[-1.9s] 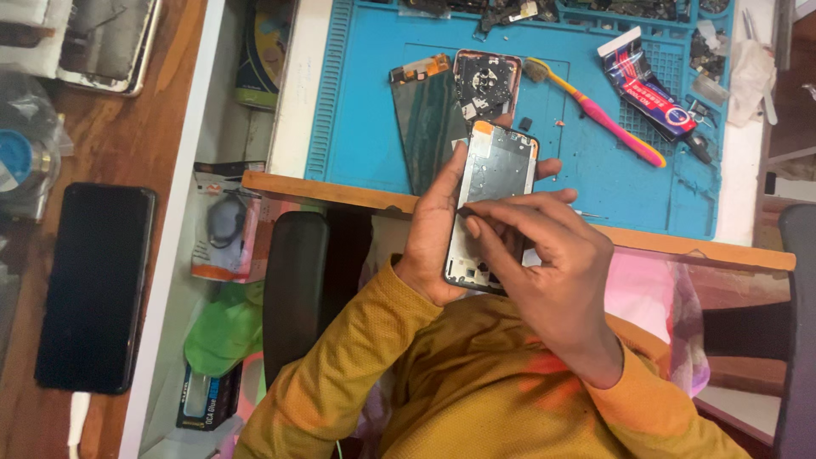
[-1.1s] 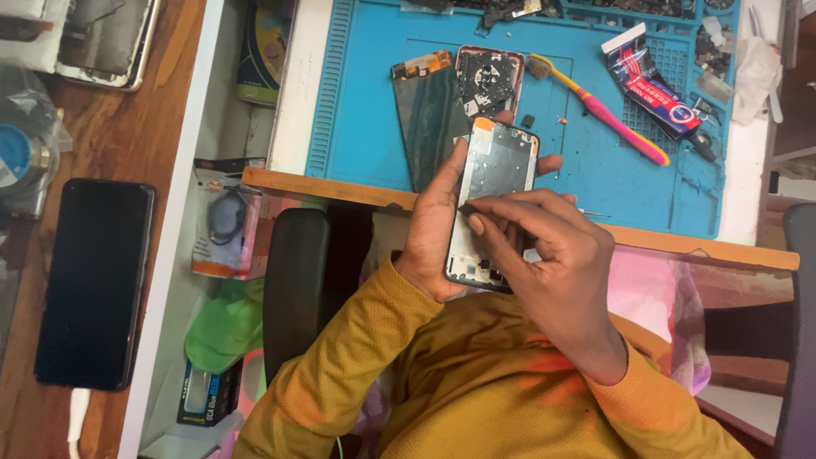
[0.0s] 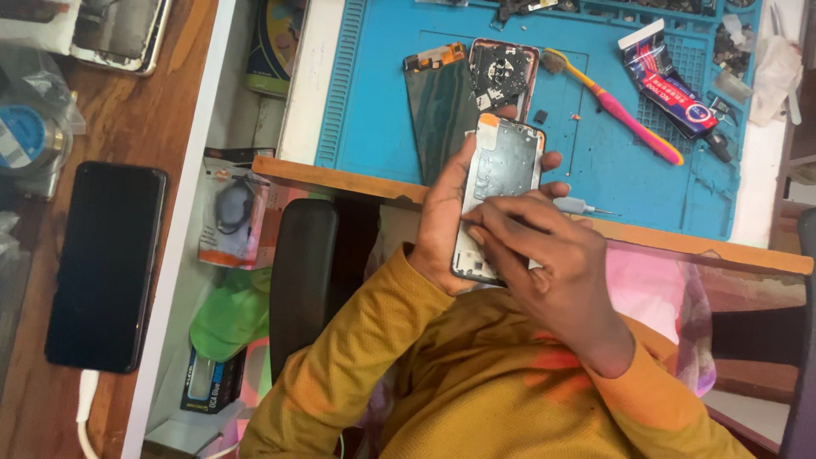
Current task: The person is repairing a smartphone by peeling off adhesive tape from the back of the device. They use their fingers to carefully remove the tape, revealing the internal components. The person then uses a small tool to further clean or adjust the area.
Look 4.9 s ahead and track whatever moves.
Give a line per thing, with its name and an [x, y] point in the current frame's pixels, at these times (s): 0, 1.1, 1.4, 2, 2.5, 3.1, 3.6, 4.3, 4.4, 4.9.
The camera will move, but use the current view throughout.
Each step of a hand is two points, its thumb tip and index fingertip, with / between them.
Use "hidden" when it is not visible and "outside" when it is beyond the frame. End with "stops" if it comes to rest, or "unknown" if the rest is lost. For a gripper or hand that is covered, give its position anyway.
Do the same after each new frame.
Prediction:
left hand: [466, 137]/[515, 120] [463, 132]/[514, 105] [465, 131]/[515, 102] [460, 130]/[508, 106] [459, 130]/[508, 102] [458, 131]/[504, 104] [452, 130]/[496, 102] [456, 126]/[501, 98] stops
right hand: [476, 230]/[481, 214] [486, 226]/[485, 204] [485, 228]/[488, 199] [479, 232]/[480, 211] [479, 221]/[484, 201] [476, 229]/[480, 206] [478, 249]/[476, 225] [481, 241]/[482, 218] [480, 238]/[482, 220] [488, 234]/[483, 215]

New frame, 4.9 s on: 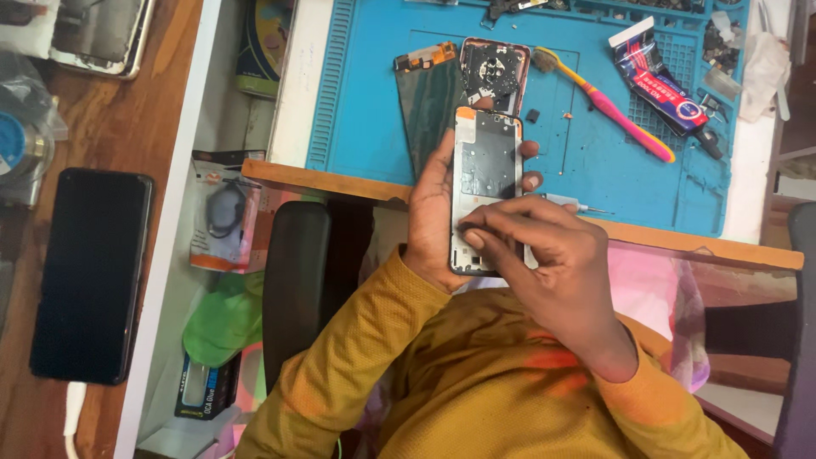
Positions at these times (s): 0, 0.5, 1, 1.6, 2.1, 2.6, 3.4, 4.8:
right hand: [478, 238]/[473, 219] [468, 254]/[460, 237] [467, 249]/[464, 228] [467, 237]/[466, 216] [469, 235]/[469, 213] [469, 232]/[468, 209] [472, 226]/[471, 206] [472, 245]/[463, 228]

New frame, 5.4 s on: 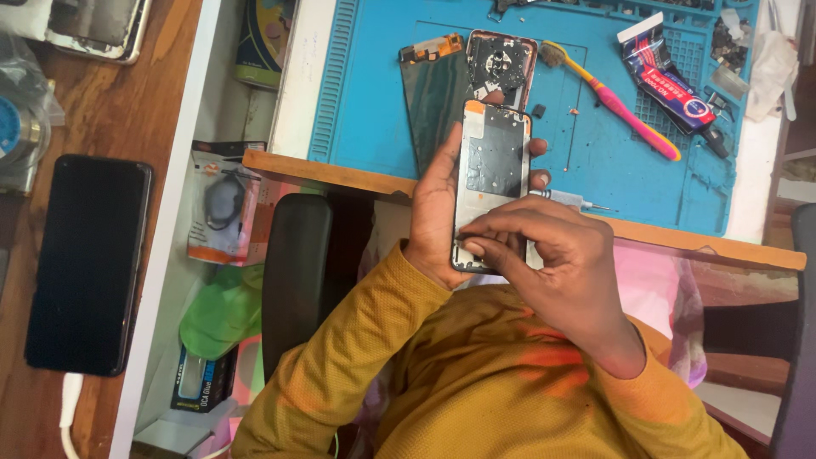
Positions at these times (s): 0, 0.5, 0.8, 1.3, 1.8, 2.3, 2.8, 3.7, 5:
right hand: [476, 245]/[473, 227] [468, 255]/[465, 236] [476, 259]/[469, 242] [477, 253]/[472, 234] [476, 261]/[470, 245] [498, 256]/[477, 243] [488, 250]/[484, 234] [506, 263]/[482, 244] [492, 260]/[487, 240]

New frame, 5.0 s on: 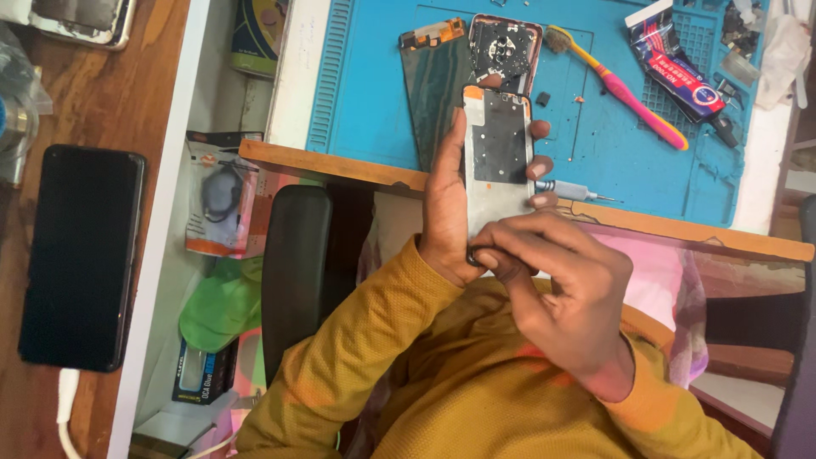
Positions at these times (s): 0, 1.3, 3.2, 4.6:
right hand: [494, 250]/[490, 230] [477, 265]/[485, 242] outside [485, 258]/[482, 233]

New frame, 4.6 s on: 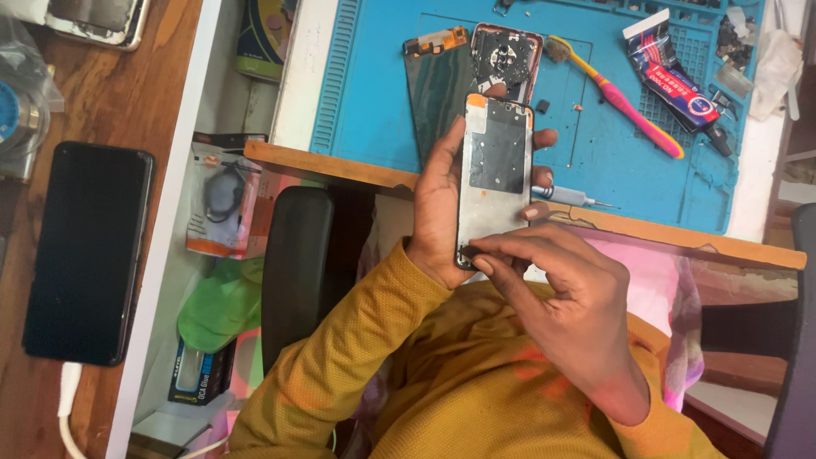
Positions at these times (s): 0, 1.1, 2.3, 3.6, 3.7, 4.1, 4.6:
right hand: [485, 262]/[483, 238] [481, 261]/[484, 238] [483, 255]/[482, 234] [505, 261]/[474, 241] [504, 261]/[475, 244] [508, 258]/[480, 241] [490, 253]/[480, 237]

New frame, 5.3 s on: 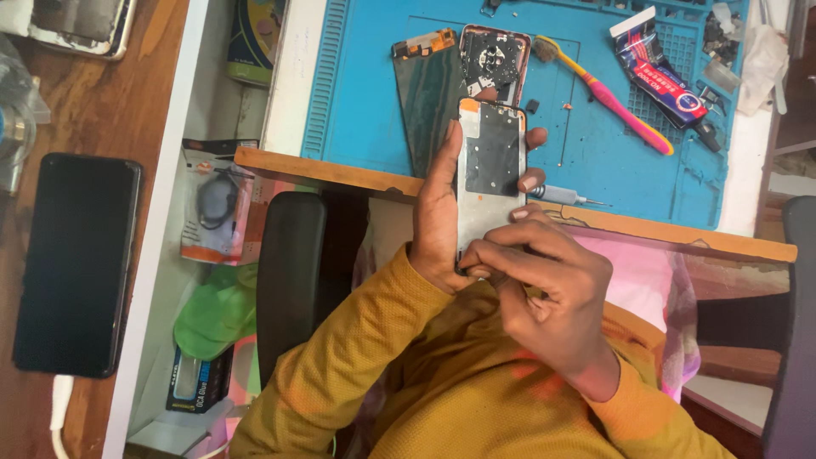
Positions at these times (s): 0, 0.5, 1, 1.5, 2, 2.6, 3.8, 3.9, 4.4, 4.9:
right hand: [505, 263]/[476, 247] [485, 252]/[482, 233] [504, 268]/[479, 245] [491, 252]/[483, 237] [509, 258]/[481, 245] [495, 250]/[480, 237] [513, 255]/[486, 242] [509, 252]/[487, 239] [501, 255]/[486, 242] [510, 251]/[487, 238]

